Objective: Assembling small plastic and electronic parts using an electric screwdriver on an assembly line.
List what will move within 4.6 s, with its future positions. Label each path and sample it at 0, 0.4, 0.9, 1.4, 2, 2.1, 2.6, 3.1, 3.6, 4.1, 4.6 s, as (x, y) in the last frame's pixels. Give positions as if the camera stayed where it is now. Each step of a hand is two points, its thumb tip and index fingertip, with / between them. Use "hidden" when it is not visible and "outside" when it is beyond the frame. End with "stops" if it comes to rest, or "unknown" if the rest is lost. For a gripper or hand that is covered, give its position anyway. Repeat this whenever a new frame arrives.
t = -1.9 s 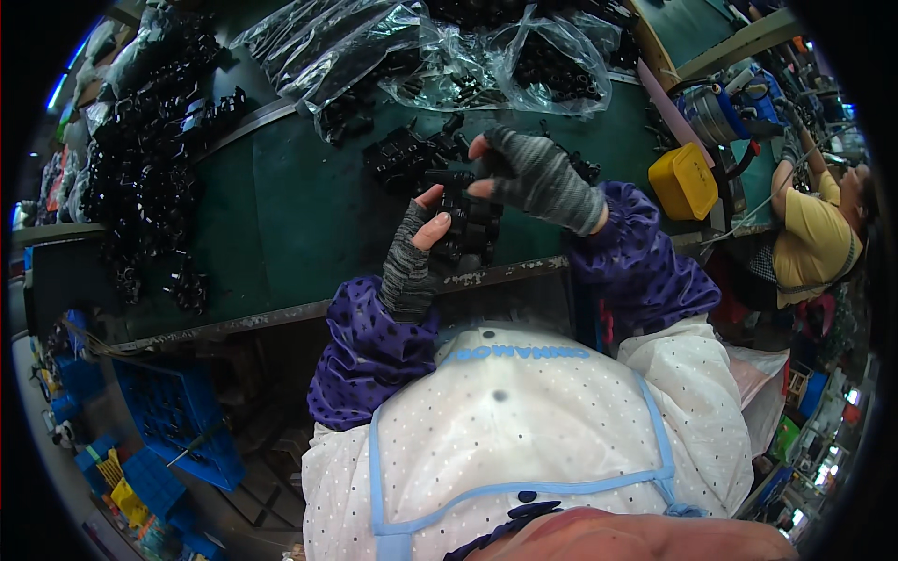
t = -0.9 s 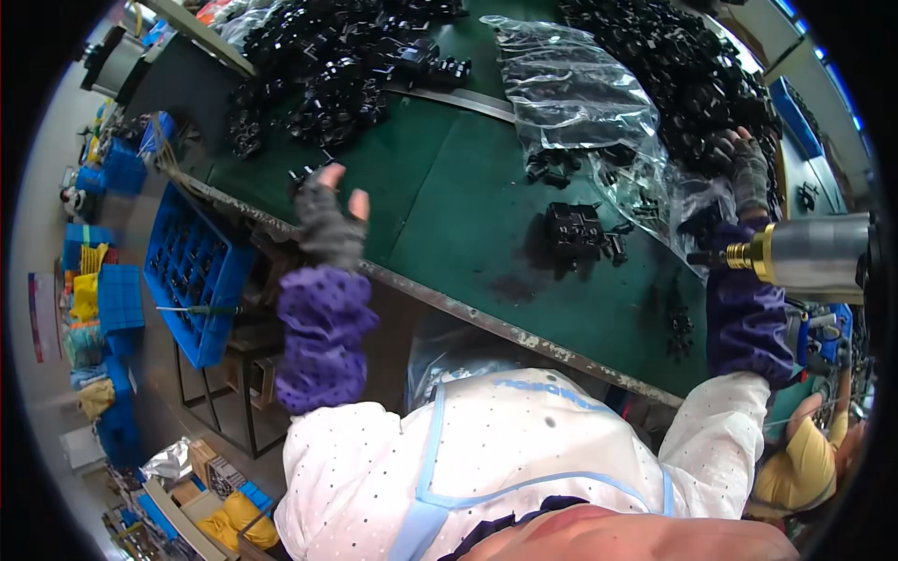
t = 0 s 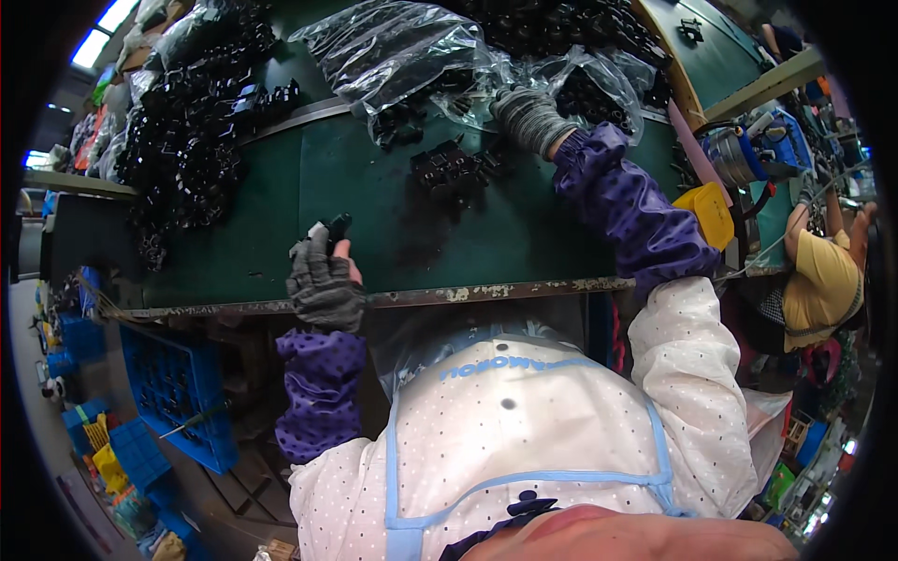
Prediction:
silver electric screwdriver with brass collar: outside outside outside hidden hidden hidden (605, 96) (614, 86) (607, 91) hidden hidden
black plastic switch assembly: (326, 236) (349, 245) (463, 241) (473, 250) (472, 255) (475, 252) (478, 244) (479, 237) (496, 235) (493, 256) (494, 257)
left hand: (344, 257)/(341, 230) (359, 265)/(346, 210) (465, 253)/(453, 195) (478, 257)/(472, 202) (476, 255)/(472, 203) (478, 256)/(471, 203) (480, 247)/(472, 197) (483, 242)/(472, 188) (495, 248)/(487, 187) (484, 272)/(495, 230) (481, 272)/(506, 243)
right hand: (506, 116)/(500, 109) (522, 129)/(516, 118) (489, 225)/(480, 211) (493, 247)/(504, 227) (491, 247)/(516, 218) (507, 169)/(524, 119) (569, 159)/(529, 43) (584, 138)/(556, 32) (592, 102)/(535, 15) (566, 219)/(566, 207) (519, 241)/(504, 225)

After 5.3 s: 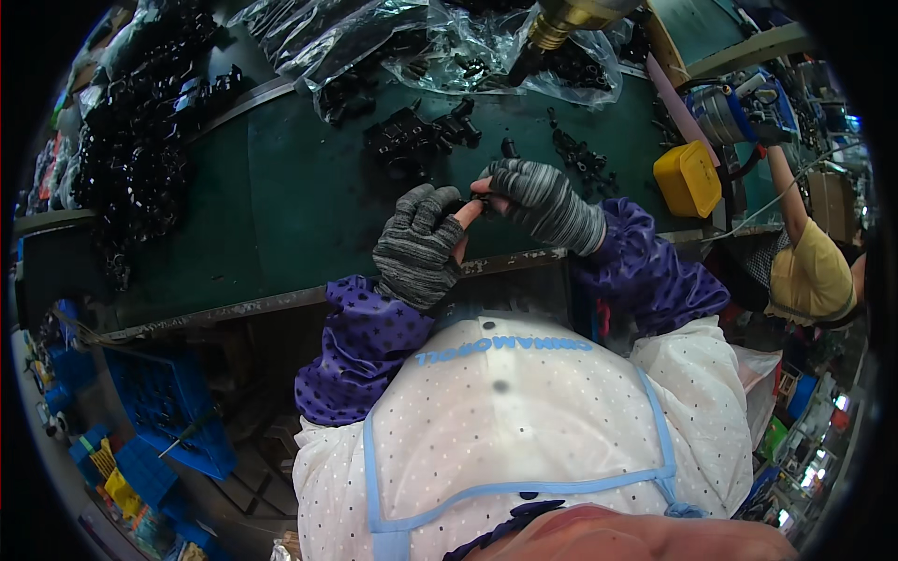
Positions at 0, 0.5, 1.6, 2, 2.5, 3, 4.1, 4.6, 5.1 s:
silver electric screwdriver with brass collar: (572, 14) (572, 14) (572, 14) (572, 14) (572, 14) (572, 14) (572, 14) (572, 14) outside
black plastic switch assembly: (466, 213) (467, 214) (463, 219) (464, 218) (517, 158) hidden hidden hidden hidden
black plastic switch assembly: (400, 143) (400, 143) (400, 143) (400, 143) (400, 143) (400, 143) (434, 185) (439, 178) (436, 159)
left hand: (456, 239)/(479, 205) (453, 237)/(473, 195) (451, 218)/(464, 186) (458, 216)/(465, 178) (441, 191)/(466, 146) (408, 203)/(375, 152) (429, 200)/(421, 138) (438, 188)/(419, 126) (437, 178)/(415, 113)
right hand: (492, 202)/(475, 182) (535, 63)/(539, 53) (469, 181)/(469, 160) (462, 182)/(463, 157) (529, 134)/(507, 123) outside (456, 175)/(445, 159) (466, 121)/(473, 63) outside

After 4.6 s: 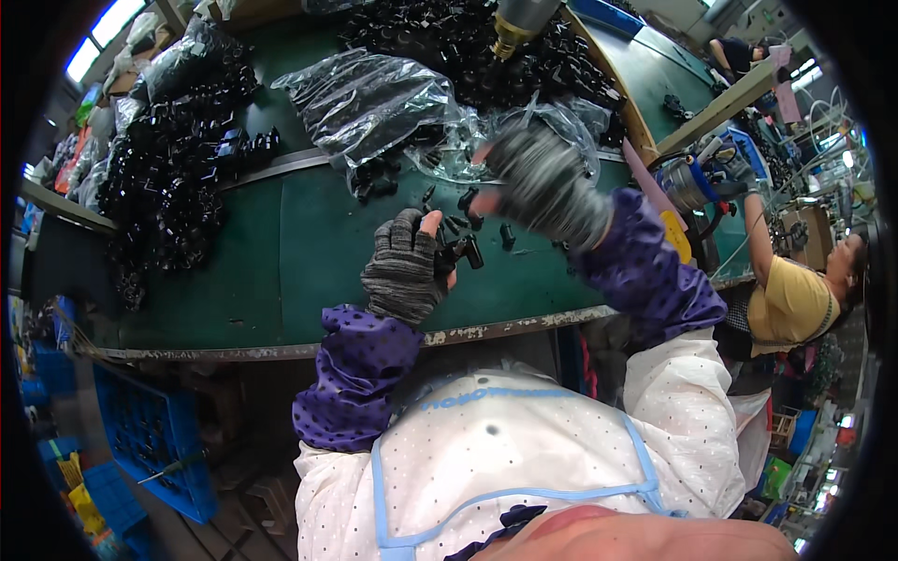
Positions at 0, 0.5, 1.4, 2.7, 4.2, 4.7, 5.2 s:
silver electric screwdriver with brass collar: (522, 17) (532, 95) (520, 110) (538, 97) (535, 81) (542, 88) (580, 30)
black plastic switch assembly: (449, 254) (446, 239) (452, 238) (467, 220) (468, 214) (469, 215) (476, 188)
left hand: (447, 263)/(437, 209) (446, 255)/(433, 197) (448, 250)/(436, 188) (463, 235)/(449, 162) (461, 225)/(447, 153) (465, 230)/(451, 161) (469, 203)/(453, 134)
right hand: (477, 207)/(484, 160) (582, 47)/(517, 23) (552, 87)/(501, 54) (583, 36)/(518, 17) outside (564, 41)/(509, 3) unknown

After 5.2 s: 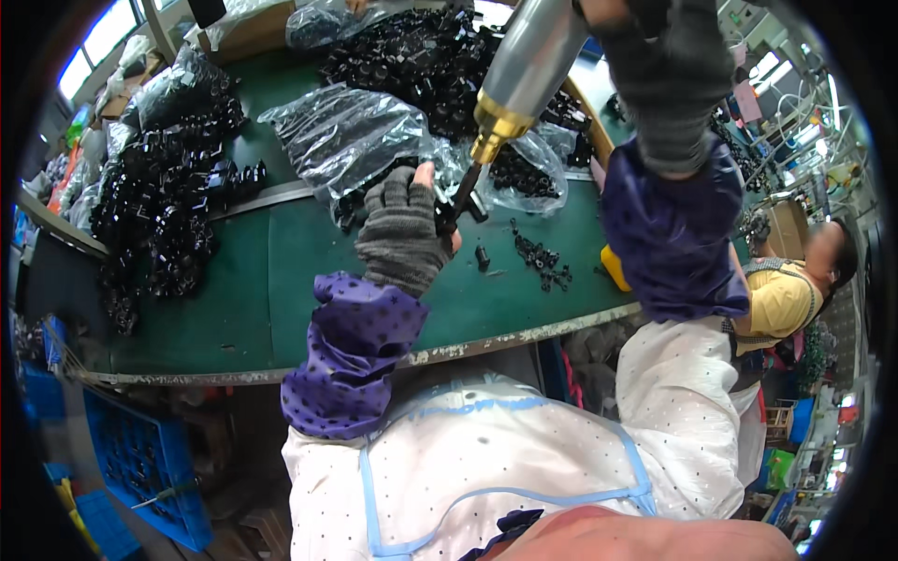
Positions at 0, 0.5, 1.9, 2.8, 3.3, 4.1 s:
silver electric screwdriver with brass collar: (530, 63) (529, 79) (517, 116) (514, 103) (519, 103) (527, 106)
black plastic switch assembly: (449, 213) (449, 224) (454, 238) (461, 238) (458, 235) (469, 243)
left hand: (444, 228)/(426, 164) (447, 235)/(426, 173) (451, 254)/(433, 188) (460, 256)/(438, 193) (453, 248)/(433, 191) (472, 255)/(447, 191)
right hand: outside (606, 35)/outside (548, 78)/(512, 44) (625, 35)/(574, 3) (598, 30)/(599, 9) (570, 88)/(481, 61)

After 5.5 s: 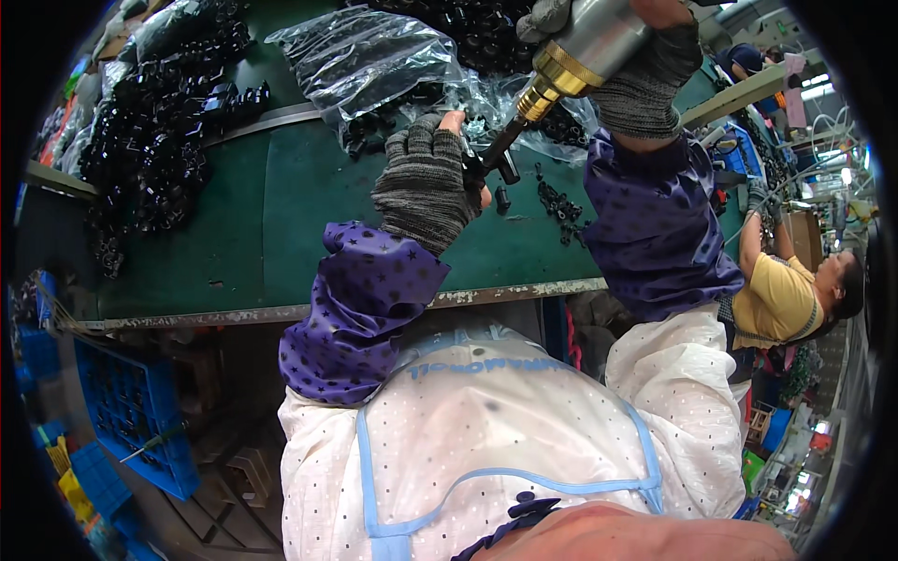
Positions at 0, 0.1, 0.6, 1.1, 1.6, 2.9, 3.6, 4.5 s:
silver electric screwdriver with brass collar: (595, 42) (592, 42) (589, 51) (571, 39) (555, 47) (465, 26) stops
black plastic switch assembly: (476, 168) (474, 169) (484, 178) (477, 172) (461, 181) (326, 216) (370, 200) (429, 210)
left hand: (474, 191)/(456, 112) (472, 190)/(455, 112) (473, 193)/(459, 124) (473, 187)/(458, 117) (455, 191)/(439, 126) (286, 186)/(365, 177) (392, 216)/(381, 171) (428, 219)/(421, 165)
right hand: outside outside (641, 3)/outside outside outside (427, 146)/(415, 133) (490, 138)/(489, 126) (440, 209)/(430, 182)

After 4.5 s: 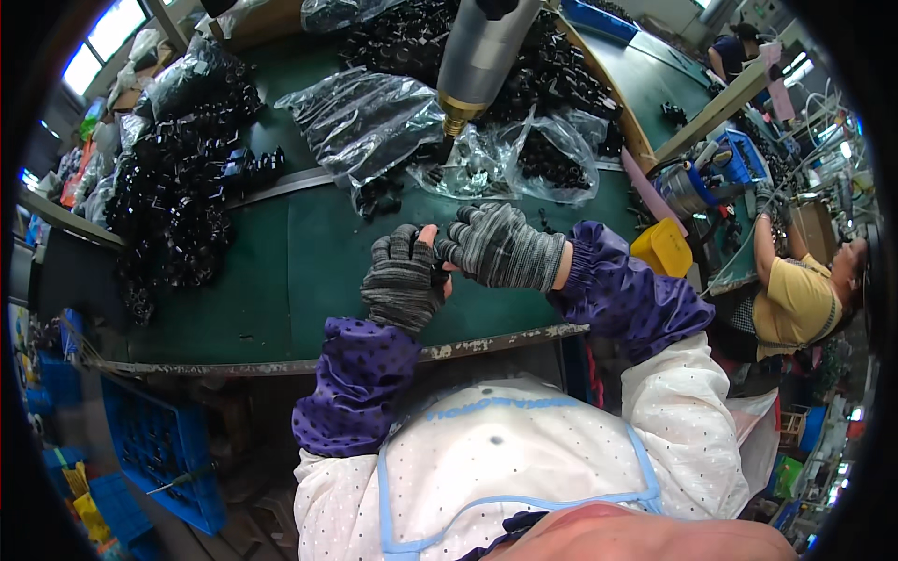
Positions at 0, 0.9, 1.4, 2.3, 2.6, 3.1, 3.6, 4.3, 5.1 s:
silver electric screwdriver with brass collar: (481, 53) (528, 52) (493, 109) (528, 114) (528, 114) (536, 103) (538, 107) (544, 97) (557, 91)
black plastic switch assembly: (441, 266) (432, 249) (436, 249) (446, 247) (445, 245) (448, 244) (454, 245) (458, 245) (465, 248)
left hand: (440, 274)/(429, 224) (435, 266)/(405, 207) (430, 263)/(408, 205) (442, 263)/(419, 205) (442, 258)/(416, 206) (446, 259)/(421, 202) (449, 257)/(427, 202) (455, 257)/(435, 200) (464, 257)/(440, 202)
right hand: (449, 265)/(438, 241) outside (478, 79)/(432, 33) (529, 83)/(490, 44) (520, 89)/(489, 48) (540, 78)/(496, 33) (532, 80)/(501, 48) (517, 46)/(478, 15) (652, 21)/(613, 6)

